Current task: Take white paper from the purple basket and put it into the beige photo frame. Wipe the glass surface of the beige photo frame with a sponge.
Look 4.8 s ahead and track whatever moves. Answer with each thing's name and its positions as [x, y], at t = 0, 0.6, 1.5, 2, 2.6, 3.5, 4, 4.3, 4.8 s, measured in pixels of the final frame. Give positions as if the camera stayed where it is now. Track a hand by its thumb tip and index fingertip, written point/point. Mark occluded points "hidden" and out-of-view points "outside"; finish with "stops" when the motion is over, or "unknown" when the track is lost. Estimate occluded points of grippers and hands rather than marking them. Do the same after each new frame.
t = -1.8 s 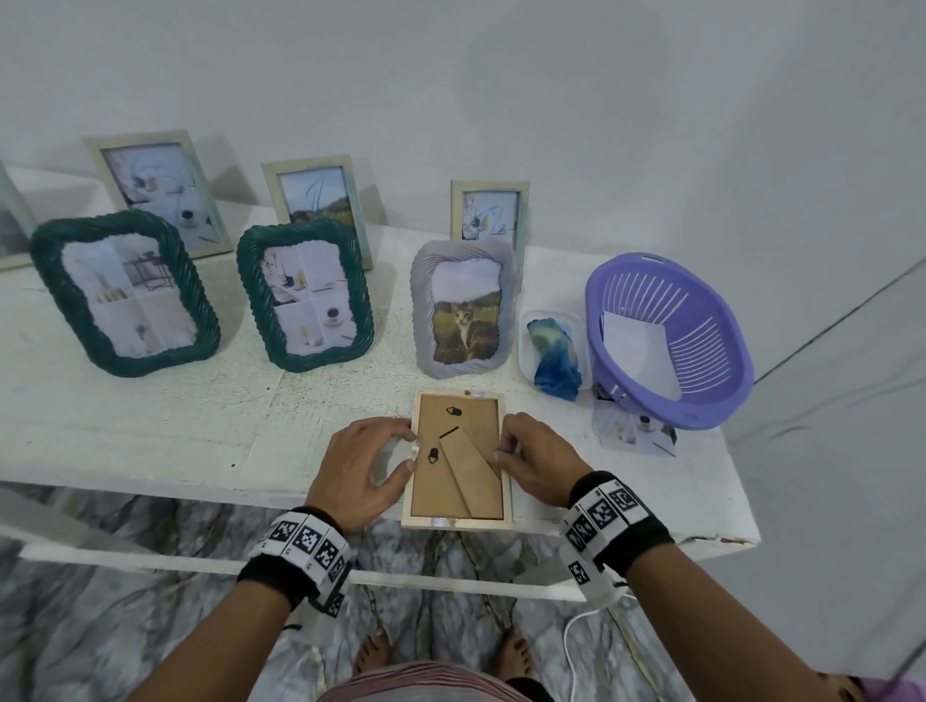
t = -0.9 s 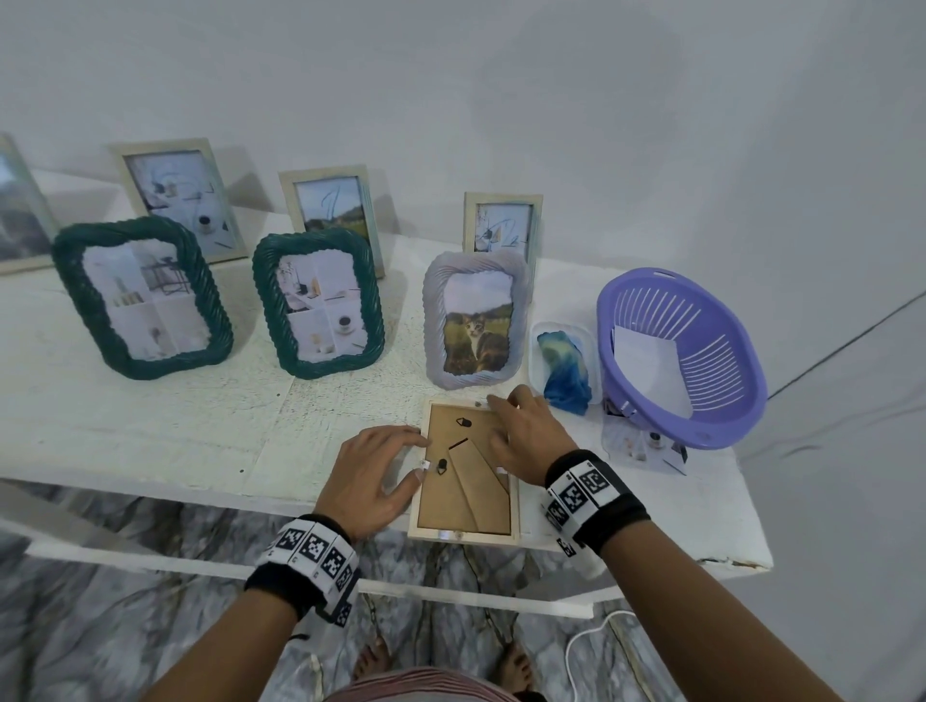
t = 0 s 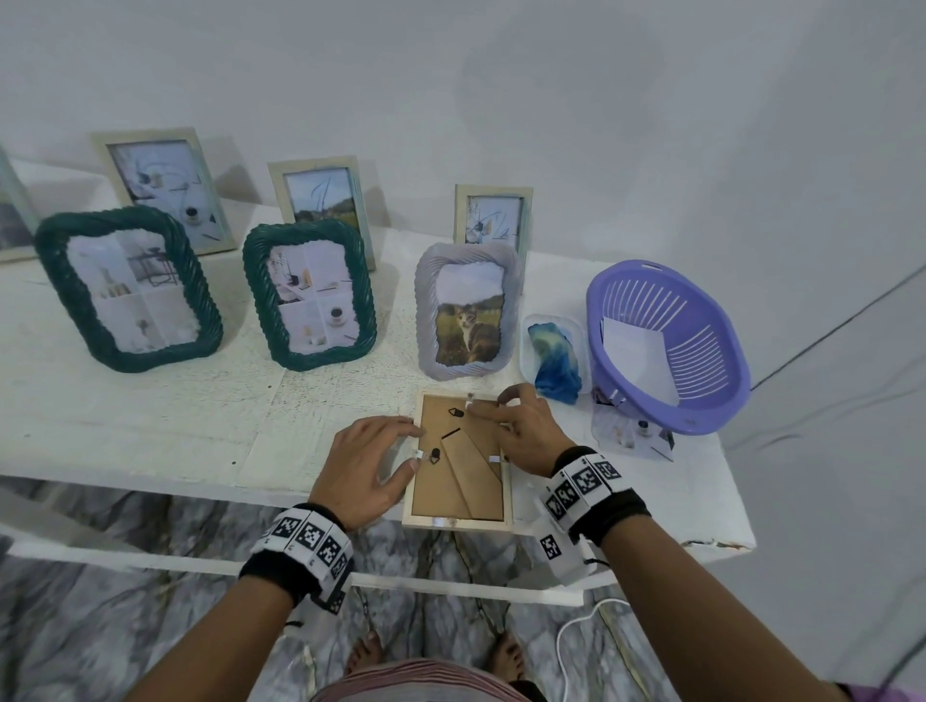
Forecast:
beige frame with collage picture: [460, 459] [453, 461] [461, 444] [503, 458] [442, 432] [441, 418] [442, 412] [440, 414] [431, 407]
blue-green sponge: [554, 362] [554, 362] [554, 362] [554, 362] [545, 328] [480, 386] [429, 403] [433, 375] [441, 372]
left hand: [414, 461]/[422, 436] [414, 462]/[423, 437] [406, 383]/[432, 381] [454, 419]/[452, 394] [395, 396]/[394, 355] [400, 375]/[403, 336] [404, 375]/[404, 332] [403, 369]/[402, 328] [389, 365]/[386, 321]
right hand: [493, 426]/[469, 405] [442, 503]/[462, 428] [509, 426]/[500, 405] [552, 448]/[554, 413] [534, 354]/[534, 329] [483, 401]/[476, 370] [446, 433]/[419, 412] [457, 407]/[435, 385] [468, 403]/[446, 386]

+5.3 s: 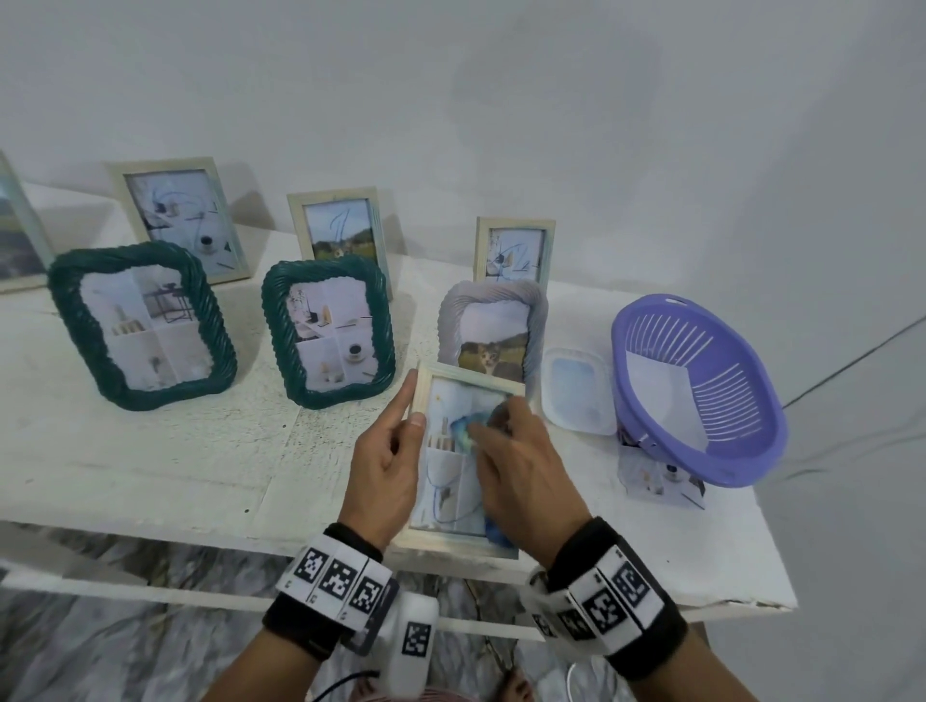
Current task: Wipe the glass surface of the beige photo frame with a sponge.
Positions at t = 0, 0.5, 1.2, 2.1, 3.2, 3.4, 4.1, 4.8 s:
beige frame with collage picture: [460, 460] [462, 454] [463, 464] [454, 453] [442, 456] [449, 452] stops
blue-green sponge: [469, 431] [443, 462] [454, 442] [444, 479] [467, 499] [485, 451] [487, 430] [459, 419]
left hand: [414, 415]/[408, 368] [419, 408]/[414, 361] [419, 413]/[418, 370] [411, 402]/[405, 359] [394, 408]/[393, 366] [404, 403]/[402, 362] stops
right hand: [495, 462]/[481, 461] [470, 493]/[446, 474] [483, 457]/[459, 453] [465, 496]/[443, 493] [499, 513]/[478, 513] [519, 454]/[503, 463] [516, 455]/[501, 448] [488, 438]/[459, 424]

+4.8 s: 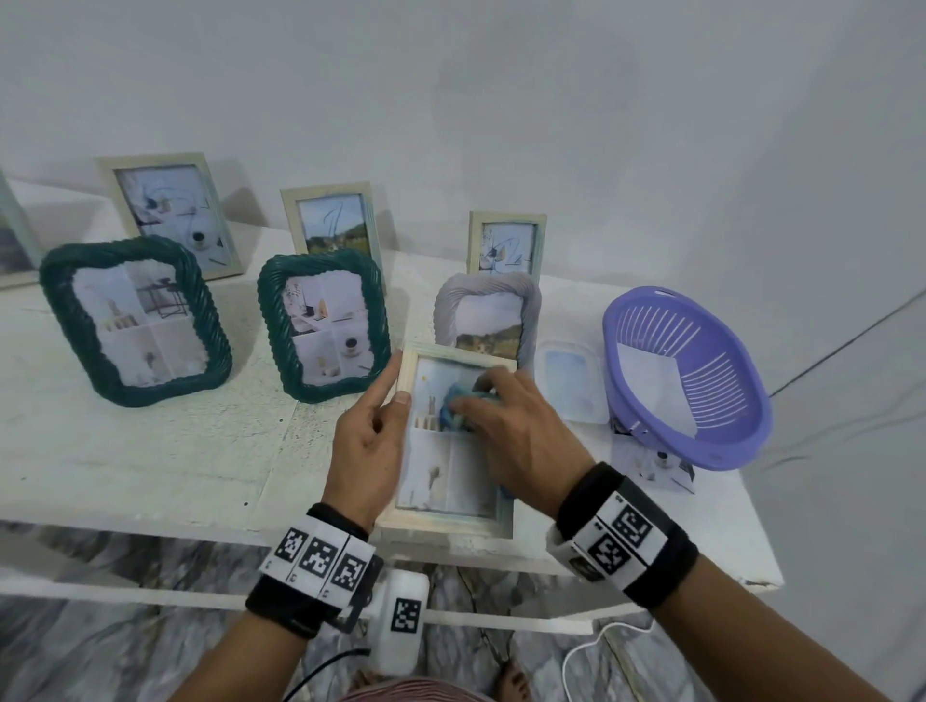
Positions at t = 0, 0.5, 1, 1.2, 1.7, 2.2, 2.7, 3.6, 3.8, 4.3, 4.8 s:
beige frame with collage picture: [450, 440] [439, 428] [432, 428] [432, 425] [432, 421] [454, 432] [417, 439] [375, 484] [275, 478] outside outside
blue-green sponge: [457, 407] [500, 397] [567, 329] [555, 348] [558, 355] [564, 380] stops
left hand: [401, 395]/[398, 351] [381, 394]/[374, 352] [380, 393]/[375, 348] [378, 388]/[372, 344] [378, 382]/[378, 348] [441, 408]/[419, 376] [422, 418]/[438, 424] [260, 414]/[349, 441] [141, 410]/[242, 435] outside outside
right hand: [486, 426]/[457, 413] [512, 408]/[497, 393] [579, 342]/[572, 335] [566, 363]/[558, 352] [557, 389]/[549, 367] [499, 429]/[471, 426] [431, 475]/[442, 443] [439, 431]/[384, 452] [336, 420]/[323, 449] outside outside

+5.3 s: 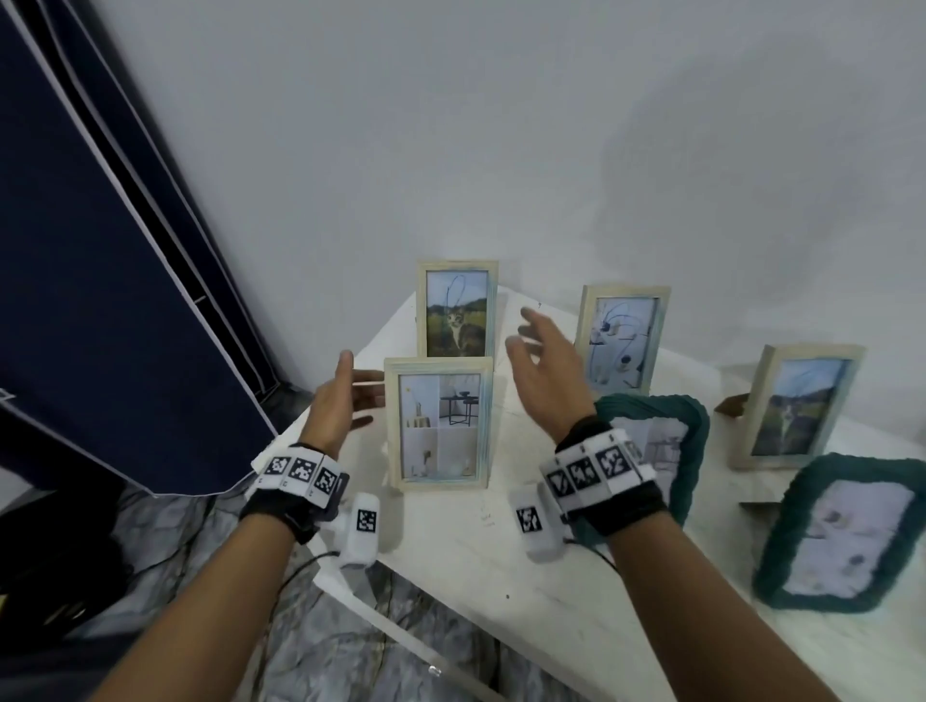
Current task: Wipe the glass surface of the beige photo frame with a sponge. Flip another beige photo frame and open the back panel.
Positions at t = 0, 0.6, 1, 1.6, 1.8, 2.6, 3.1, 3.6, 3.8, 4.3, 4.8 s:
beige frame with scribbled glass: [457, 311] [459, 320] [458, 251] [753, 442] [923, 627] outside outside outside stops
cat landscape photo: [457, 313] [459, 320] [457, 251] [757, 441] outside hidden hidden hidden hidden hidden hidden
left hand: [347, 350]/[385, 376] [415, 283]/[416, 273] [413, 224]/[415, 186] [700, 392]/[715, 319] outside/[892, 497] outside outside outside outside outside outside
right hand: [514, 333]/[522, 306] [494, 306]/[503, 288] [506, 212]/[496, 205] [918, 412]/[909, 346] outside outside outside outside outside outside outside

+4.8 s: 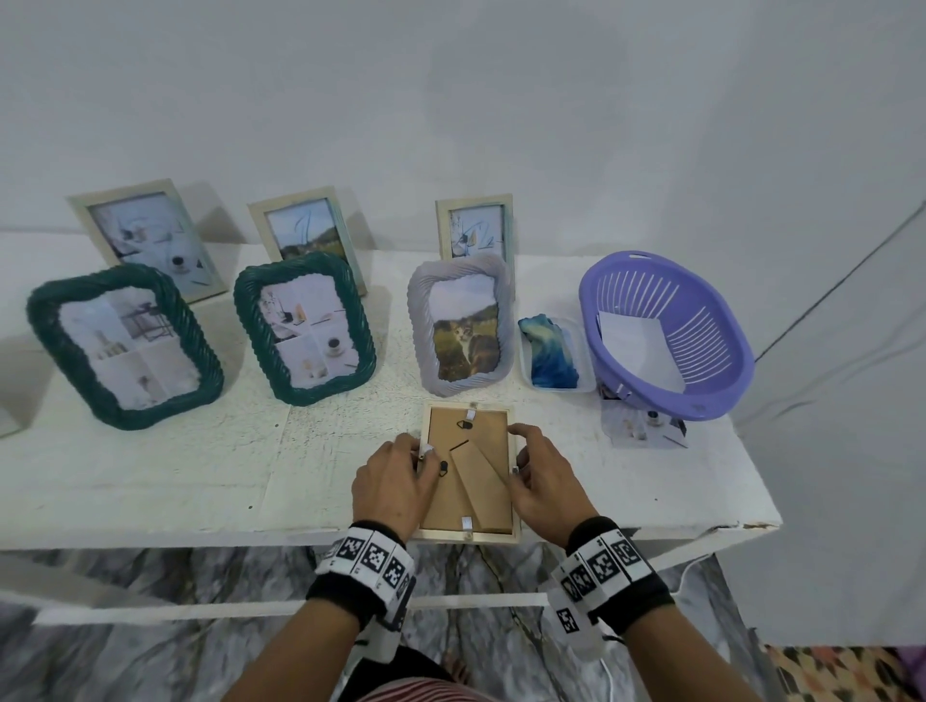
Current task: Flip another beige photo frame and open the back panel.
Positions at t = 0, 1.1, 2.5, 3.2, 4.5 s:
brown back panel: [467, 470] [469, 479] [466, 478] [462, 476] [562, 468]
left hand: [431, 446]/[418, 451] [429, 464]/[423, 444] [427, 465]/[424, 444] [409, 479]/[418, 444] [412, 481]/[416, 445]
right hand: [512, 474]/[506, 430] [477, 411]/[492, 411] [474, 554]/[461, 543] [457, 499]/[487, 475] [434, 530]/[458, 431]

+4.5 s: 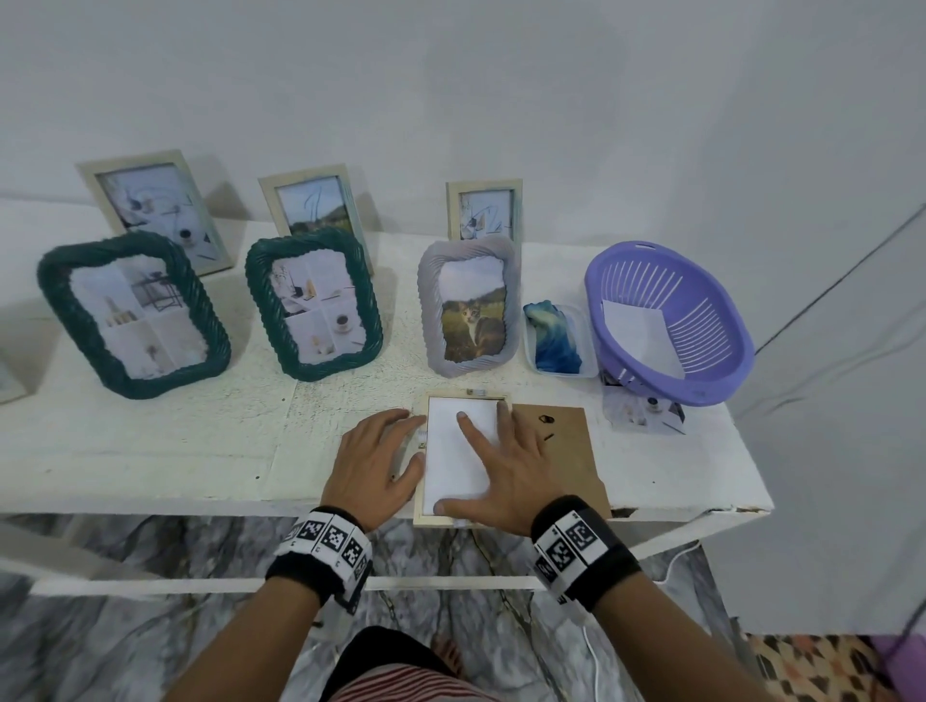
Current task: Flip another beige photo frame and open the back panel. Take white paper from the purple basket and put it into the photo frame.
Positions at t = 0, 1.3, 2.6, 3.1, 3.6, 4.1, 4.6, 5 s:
cat landscape photo: [459, 454] [470, 404] [636, 391] [652, 403] stops
purple plastic basket: [668, 323] [668, 323] [714, 295] [713, 310] [696, 318] [684, 315] [682, 313] [697, 314]
white paper sheet: [641, 339] [641, 339] [641, 339] [641, 339] [641, 339] [642, 346] [642, 325] [659, 263]
left hand: [418, 457]/[422, 422] [430, 412]/[422, 378] [607, 401]/[604, 391] [628, 385]/[614, 382] [607, 346]/[615, 351] [618, 351]/[606, 343] [608, 346]/[597, 338] [590, 306]/[589, 286]
right hand: [439, 504]/[464, 410] [484, 431]/[502, 367] [707, 344]/[704, 328] [687, 386]/[678, 371] [692, 331]/[681, 318] [621, 328]/[628, 300] [636, 284]/[626, 265] [667, 225]/[664, 198]

